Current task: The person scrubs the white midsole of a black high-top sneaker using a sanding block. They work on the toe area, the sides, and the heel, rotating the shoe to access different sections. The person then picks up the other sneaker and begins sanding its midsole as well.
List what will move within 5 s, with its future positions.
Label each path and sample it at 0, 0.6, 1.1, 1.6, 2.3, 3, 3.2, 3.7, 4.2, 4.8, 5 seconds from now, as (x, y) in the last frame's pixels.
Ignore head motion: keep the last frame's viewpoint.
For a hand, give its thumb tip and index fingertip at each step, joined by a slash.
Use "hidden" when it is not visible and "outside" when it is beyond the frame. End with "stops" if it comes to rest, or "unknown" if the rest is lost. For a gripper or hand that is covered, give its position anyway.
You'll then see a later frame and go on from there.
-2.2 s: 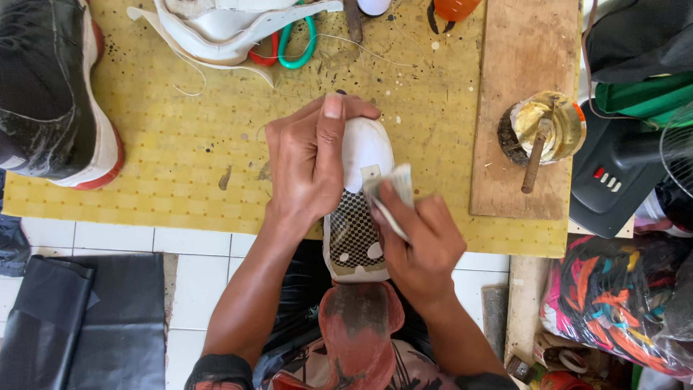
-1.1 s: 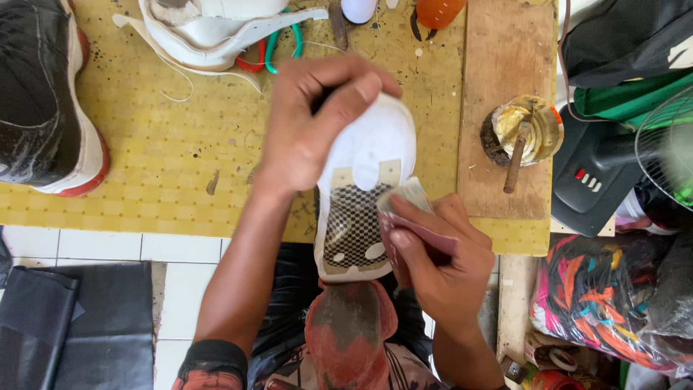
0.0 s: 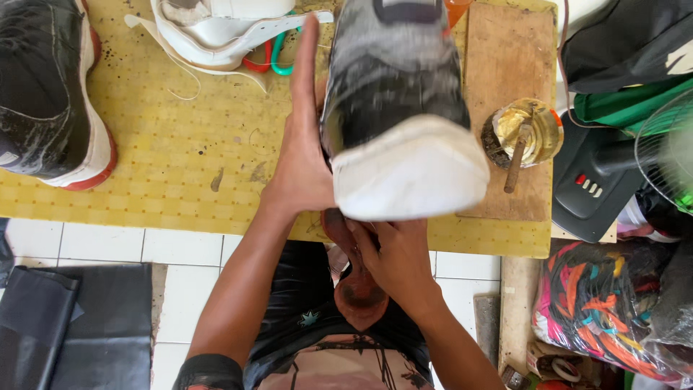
black high-top sneaker with loose red outsole: (398, 114) (368, 132) (390, 111) (413, 91) (416, 75) (447, 77) (459, 71) (465, 60) (466, 63) (469, 73) (476, 77)
folded piece of sandpaper: hidden hidden (334, 231) (342, 215) (354, 192) (367, 210) hidden hidden hidden hidden hidden
left hand: (390, 171)/(306, 34) (291, 114)/(291, 67) (375, 167)/(316, 60) (401, 184)/(335, 34) (409, 154)/(336, 14) (427, 164)/(364, 18) (438, 157)/(380, 13) (450, 128)/outside (447, 145)/(395, 5) (446, 157)/(394, 14) (451, 163)/(399, 22)
right hand: (358, 227)/(360, 215) (372, 224)/(373, 218) (350, 234)/(334, 216) (364, 210)/(360, 188) (372, 210)/(356, 194) (382, 230)/(364, 196) (391, 209)/(392, 201) (398, 206)/(370, 174) (414, 206)/(406, 207) (406, 207)/(401, 199) (414, 212)/(401, 200)

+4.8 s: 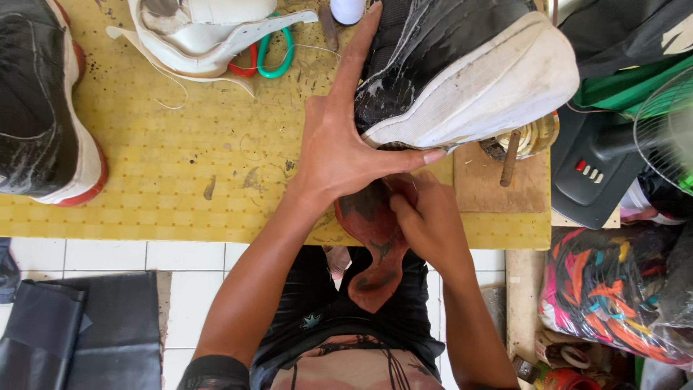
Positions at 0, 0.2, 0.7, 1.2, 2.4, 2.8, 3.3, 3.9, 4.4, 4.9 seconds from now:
black high-top sneaker with loose red outsole: (455, 70) (462, 74) (415, 84) (368, 134) (366, 72) (368, 76) (373, 80) (372, 84) (374, 85) (373, 76)
left hand: (438, 157)/(374, 15) (443, 162)/(380, 23) (405, 174)/(321, 34) (361, 171)/(287, 67) (345, 104)/(331, 93) (344, 106)/(328, 99) (353, 122)/(339, 75) (353, 116)/(340, 81) (354, 120)/(341, 80) (350, 116)/(339, 87)
right hand: (403, 207)/(397, 199) (411, 211)/(398, 200) (384, 222)/(371, 200) (371, 219)/(357, 203) (328, 186)/(340, 182) (333, 179)/(329, 176) (351, 171)/(346, 154) (342, 189)/(330, 167) (337, 189)/(334, 166) (343, 181)/(318, 170)

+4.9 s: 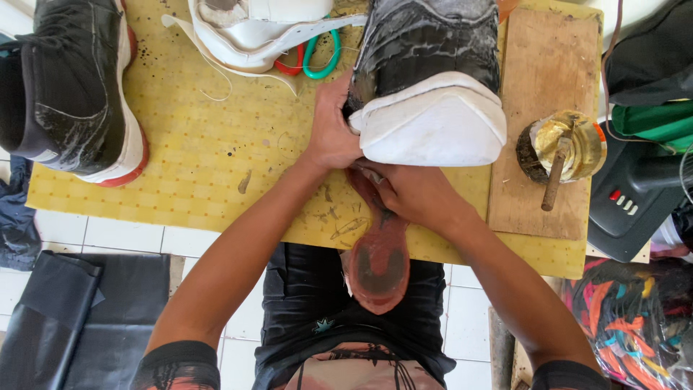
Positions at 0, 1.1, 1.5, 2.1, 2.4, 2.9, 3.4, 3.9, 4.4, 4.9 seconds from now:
black high-top sneaker with loose red outsole: (428, 81) (405, 74) (438, 108) (451, 112) (447, 109) (464, 121) (464, 122) (464, 124) (465, 118) (473, 111)
folded piece of sandpaper: hidden hidden (403, 217) (389, 217) (383, 214) (386, 223) (380, 209) (369, 191) (364, 189) (391, 200)
left hand: (398, 119)/(389, 89) (381, 131)/(376, 85) (404, 154)/(396, 90) (406, 159)/(394, 113) (406, 160)/(400, 107) (407, 171)/(401, 110) (409, 173)/(393, 121) (410, 173)/(398, 115) (408, 176)/(387, 124) (420, 183)/(397, 119)
right hand: (376, 184)/(351, 170) (372, 188)/(347, 178) (412, 223)/(387, 197) (409, 248)/(386, 207) (402, 236)/(384, 198) (395, 254)/(381, 210) (391, 229)/(379, 193) (377, 197)/(372, 183) (376, 199)/(374, 170) (402, 212)/(400, 185)

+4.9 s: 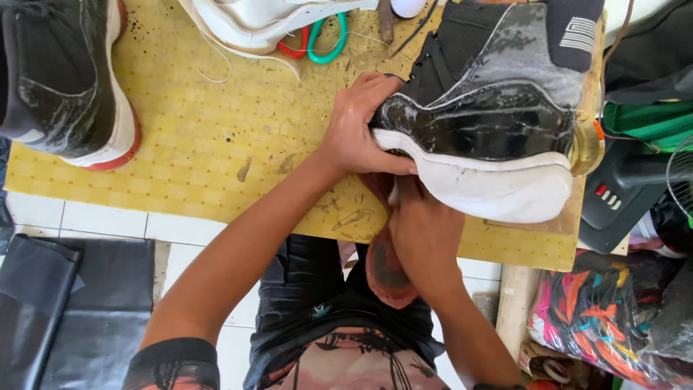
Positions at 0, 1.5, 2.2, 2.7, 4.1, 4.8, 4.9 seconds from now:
black high-top sneaker with loose red outsole: (485, 108) (508, 132) (493, 108) (461, 153) (454, 146) (456, 140) (457, 138)
folded piece of sandpaper: (394, 195) hidden (401, 238) (407, 228) (407, 214) (410, 208) (408, 204)
left hand: (429, 180)/(407, 114) (454, 182)/(417, 122) (439, 165)/(422, 67) (403, 158)/(437, 119) (410, 168)/(419, 98) stops
right hand: (404, 207)/(403, 180) (443, 216)/(436, 190) (401, 257)/(389, 238) (422, 256)/(397, 236) (417, 227)/(402, 213) (419, 227)/(405, 215) (409, 221)/(402, 200)

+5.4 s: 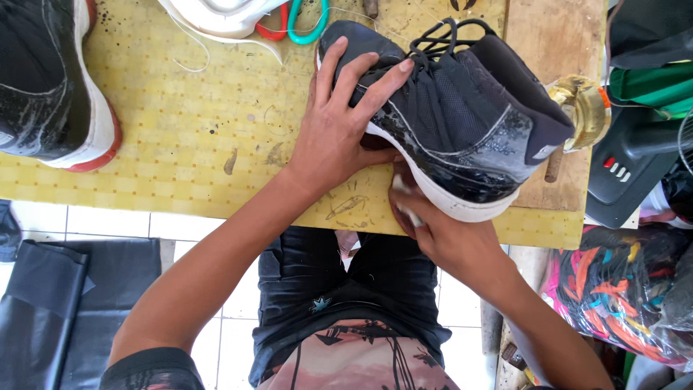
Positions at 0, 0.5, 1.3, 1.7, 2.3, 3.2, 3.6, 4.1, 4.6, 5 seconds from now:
black high-top sneaker with loose red outsole: (455, 121) (448, 120) (448, 110) (444, 117) (427, 90) (380, 148) (368, 153) (400, 84) (363, 92) (291, 127)
folded piece of sandpaper: (404, 197) (407, 199) (411, 189) (422, 215) (448, 259) (475, 249) (447, 215) (474, 195) (466, 181) (465, 123)
left hand: (404, 152)/(405, 72) (404, 149)/(405, 73) (406, 143)/(403, 69) (398, 142)/(401, 70) (402, 121)/(363, 46) (365, 195)/(351, 141) (356, 206)/(331, 151) (389, 122)/(354, 98) (385, 184)/(305, 103) (346, 238)/(287, 205)
right hand: (410, 211)/(397, 191) (430, 222)/(398, 203) (438, 213)/(408, 195) (435, 244)/(407, 203) (430, 268)/(423, 247) (451, 264)/(447, 248) (427, 231)/(426, 197) (447, 203)/(480, 155) (437, 189)/(443, 158) (434, 132)/(456, 87)

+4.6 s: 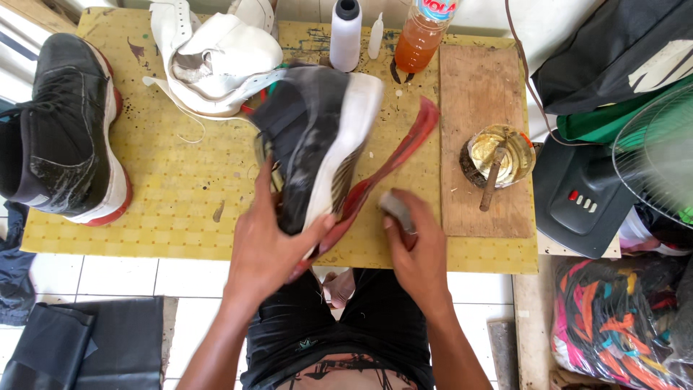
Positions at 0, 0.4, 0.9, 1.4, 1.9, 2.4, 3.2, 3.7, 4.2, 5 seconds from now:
black high-top sneaker with loose red outsole: (316, 152) (261, 182) (172, 166) (234, 147) (343, 148) (359, 147) (343, 148) (345, 155) (156, 109) outside
black high-top sneaker with white and red sole: (67, 132) (67, 132) (67, 132) (67, 132) (67, 132) (67, 132) (49, 145) outside outside (94, 316)
folded piece of sandpaper: (397, 214) (400, 170) (388, 188) stops
left hand: (333, 222)/(272, 163) (308, 271)/(260, 245) (250, 276)/(213, 224) (253, 240)/(205, 197) (335, 195)/(318, 145) (352, 156)/(340, 97) (76, 175)/(27, 172) outside outside outside
right hand: (387, 225)/(389, 200) (384, 179)/(398, 143) (370, 328)/(364, 245) (383, 265)/(366, 240) (338, 333)/(320, 266) (359, 250)/(345, 218) (357, 261)/(336, 179) (361, 194)/(354, 150) (182, 150)/(84, 81) (244, 287)/(250, 301)

